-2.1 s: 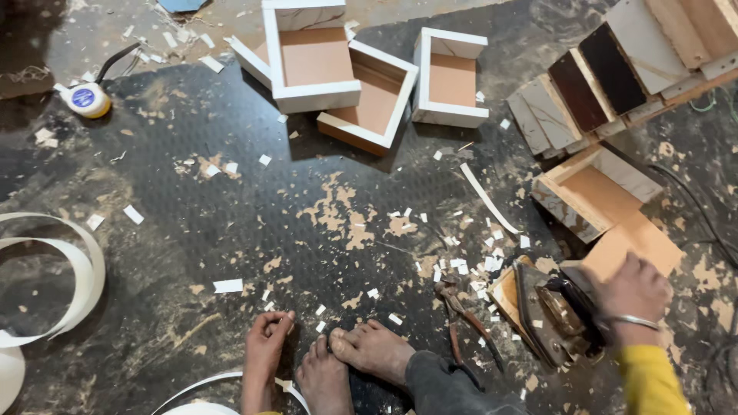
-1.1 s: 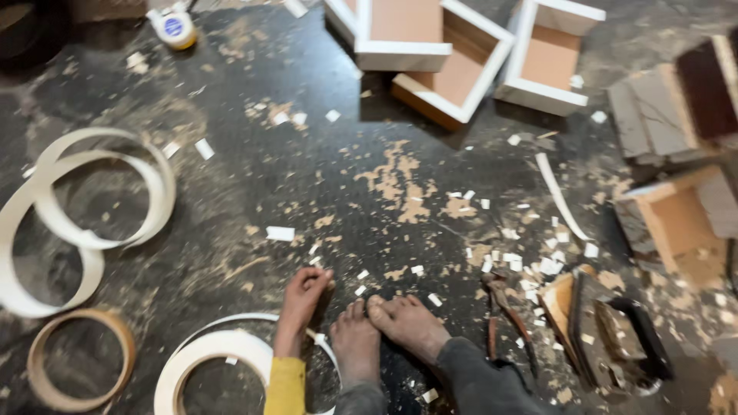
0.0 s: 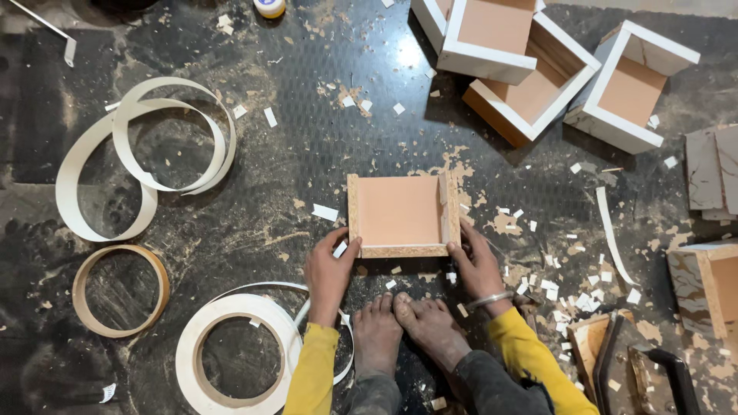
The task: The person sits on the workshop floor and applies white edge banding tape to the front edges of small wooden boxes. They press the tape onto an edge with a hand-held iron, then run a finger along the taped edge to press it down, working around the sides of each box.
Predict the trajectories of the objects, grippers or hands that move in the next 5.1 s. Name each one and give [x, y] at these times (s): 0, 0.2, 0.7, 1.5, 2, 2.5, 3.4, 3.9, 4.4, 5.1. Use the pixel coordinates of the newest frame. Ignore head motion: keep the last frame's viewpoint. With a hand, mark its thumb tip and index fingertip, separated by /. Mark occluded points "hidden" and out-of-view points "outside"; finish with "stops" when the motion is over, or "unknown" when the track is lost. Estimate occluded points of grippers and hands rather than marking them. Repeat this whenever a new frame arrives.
white edge banding tape from the roll: [277, 284] [277, 284] [277, 284] [277, 284] [277, 284] [277, 284] [337, 331] [362, 270] [371, 260] [375, 262]
left hand: [359, 240]/[345, 229] [352, 233]/[339, 224] [338, 184]/[332, 177] [348, 254]/[355, 229] [390, 318]/[389, 295] [383, 318]/[386, 296] [469, 261]/[462, 250] [464, 259]/[453, 247] [457, 261]/[458, 244] [449, 260]/[450, 252]
right hand: [451, 248]/[460, 222] [482, 243]/[478, 223] [475, 191]/[469, 162] [451, 247]/[472, 212] [413, 321]/[410, 299] [414, 377]/[420, 309] [472, 258]/[471, 235] [465, 259]/[464, 248] [480, 255]/[478, 243] [470, 263]/[470, 252]

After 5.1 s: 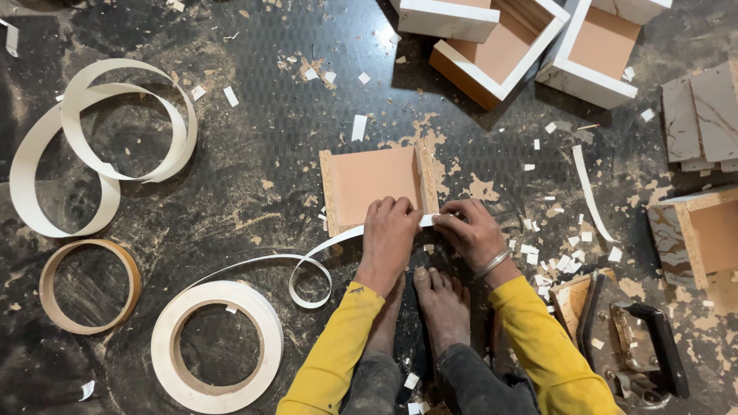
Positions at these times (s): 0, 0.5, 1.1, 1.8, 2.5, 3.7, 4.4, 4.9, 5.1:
white edge banding tape from the roll: [343, 235] [343, 236] [345, 235] [345, 234] [342, 237] [306, 251] [260, 261] [252, 242] [289, 252]
metal clothes iron with black handle: [637, 340] [637, 340] [632, 346] [615, 333] [487, 246] [470, 245] stops
left hand: [417, 227]/[418, 218] [416, 228]/[416, 216] [415, 229]/[416, 219] [419, 226]/[418, 214] [417, 227]/[415, 215] [378, 245]/[366, 224] [388, 296]/[389, 275] stops
right hand: [438, 228]/[437, 216] [439, 225]/[439, 216] [635, 327]/[670, 334] [623, 314]/[647, 317] [485, 245]/[506, 233] [462, 248]/[481, 233] stops

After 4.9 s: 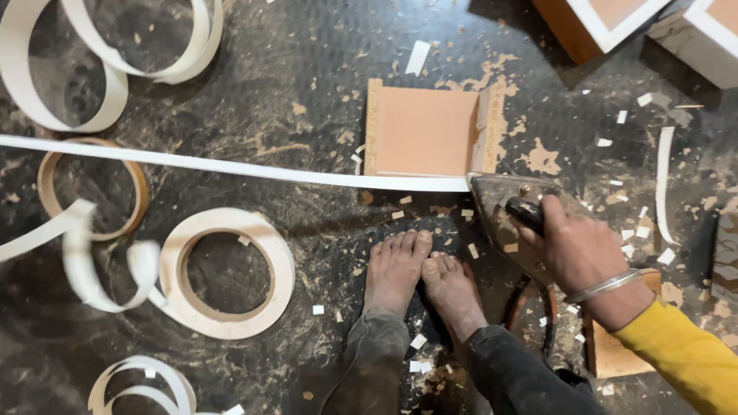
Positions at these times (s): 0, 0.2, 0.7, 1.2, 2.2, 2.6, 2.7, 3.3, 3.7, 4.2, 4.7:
white edge banding tape from the roll: [277, 174] [317, 193] [338, 185] [337, 178] [311, 177] [302, 177] [298, 177] [286, 177] [330, 176] [339, 176] [340, 180]
metal clothes iron with black handle: [521, 219] [520, 218] [523, 220] [523, 220] [477, 212] [465, 209] [465, 209] [426, 205] [419, 202] [392, 200] [437, 204]
left hand: [414, 259]/[418, 235] [417, 258]/[423, 235] [432, 195]/[437, 180] [423, 190]/[426, 176] [402, 194]/[394, 173] [388, 192]/[381, 174] [386, 193]/[380, 176] [345, 199]/[340, 171] [343, 184]/[336, 173] [332, 184]/[330, 173] [326, 185]/[325, 181]
right hand: [523, 228]/[552, 215] [522, 228]/[552, 217] [523, 229]/[553, 216] [524, 230]/[553, 219] [473, 214]/[501, 201] [460, 212]/[490, 197] [462, 214]/[489, 196] [418, 208]/[444, 189] [411, 209]/[439, 192] [383, 206]/[409, 192] [430, 216]/[450, 187]

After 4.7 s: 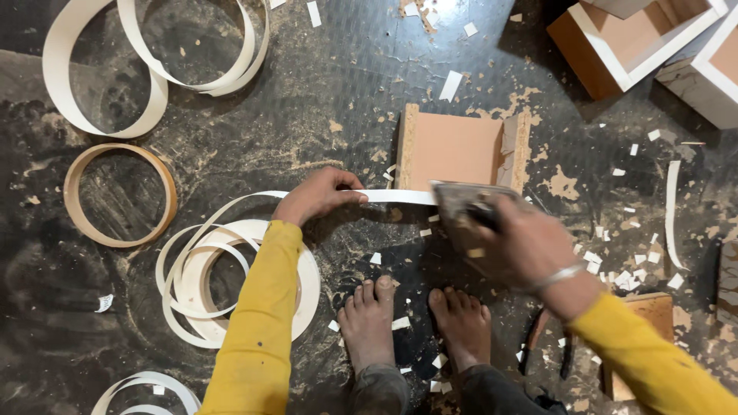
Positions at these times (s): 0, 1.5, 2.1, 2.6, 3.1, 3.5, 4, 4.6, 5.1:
white edge banding tape from the roll: [369, 196] [362, 193] [362, 192] [366, 193] [328, 193] [353, 193] [354, 193] [365, 192] [347, 192]
metal clothes iron with black handle: [482, 221] [472, 207] [461, 204] [481, 204] [655, 336] [663, 355] [674, 363] stops
left hand: [365, 200]/[362, 196] [354, 200]/[350, 189] [352, 199]/[349, 187] [356, 199]/[355, 189] [407, 218]/[412, 175] [428, 203]/[427, 196] [431, 200]/[428, 197] [437, 205]/[444, 196] [417, 203]/[422, 192]
right hand: [476, 232]/[494, 205] [459, 216]/[478, 194] [440, 217]/[470, 195] [469, 220]/[484, 194] [624, 293]/[643, 279] [445, 315]/[443, 299] [479, 220]/[478, 199] [484, 214]/[489, 195] [500, 217]/[508, 200]

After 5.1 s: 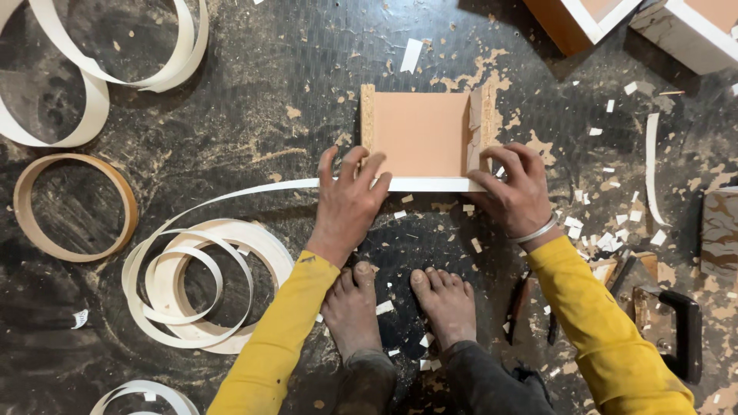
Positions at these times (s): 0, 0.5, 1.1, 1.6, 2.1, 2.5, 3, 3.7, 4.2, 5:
white edge banding tape from the roll: [306, 183] [306, 181] [331, 182] [316, 179] [316, 181] [319, 183] [315, 188] [310, 197] [310, 197] [259, 216]
left hand: [379, 187]/[383, 175] [377, 187]/[382, 173] [417, 160]/[418, 141] [393, 191]/[394, 178] [392, 188]/[393, 177] [394, 191]/[395, 174] [396, 195]/[397, 177] [447, 133]/[428, 98] [380, 123]/[344, 88] [352, 169]/[348, 149]
right hand: [469, 193]/[475, 175] [471, 195]/[474, 173] [426, 200]/[435, 157] [431, 190]/[435, 176] [391, 212]/[400, 144] [430, 187]/[464, 122] [525, 151]/[524, 110] [484, 136]/[491, 119] [483, 132]/[493, 111] [486, 129]/[488, 107]

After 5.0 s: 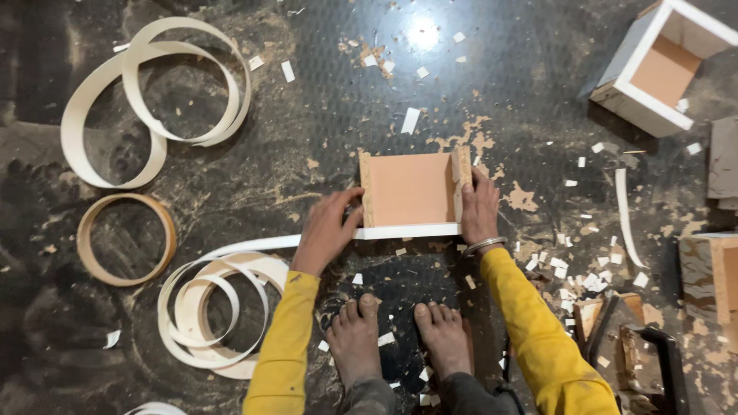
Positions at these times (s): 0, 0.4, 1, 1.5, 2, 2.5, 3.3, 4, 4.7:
small open chipboard box: [414, 191] [415, 193] [418, 195] [414, 193] [433, 214] [461, 222] stops
white edge banding tape from the roll: [285, 241] [286, 241] [269, 268] [243, 300] stops
metal clothes iron with black handle: [638, 357] [638, 357] [638, 357] [627, 355] [616, 339] [529, 224] [514, 253] [512, 276] [521, 218]
left hand: [359, 208]/[356, 193] [362, 236]/[351, 235] [355, 236]/[349, 235] [373, 183]/[351, 152] [383, 208]/[378, 200] [450, 279]/[451, 259] [450, 280]/[448, 264] stops
right hand: [467, 179]/[470, 162] [468, 180]/[470, 164] [470, 183]/[472, 165] [633, 334]/[669, 327] [629, 323]/[648, 335] [540, 189]/[564, 190] [522, 227]/[553, 230] [521, 251]/[550, 254] [528, 184]/[557, 188]

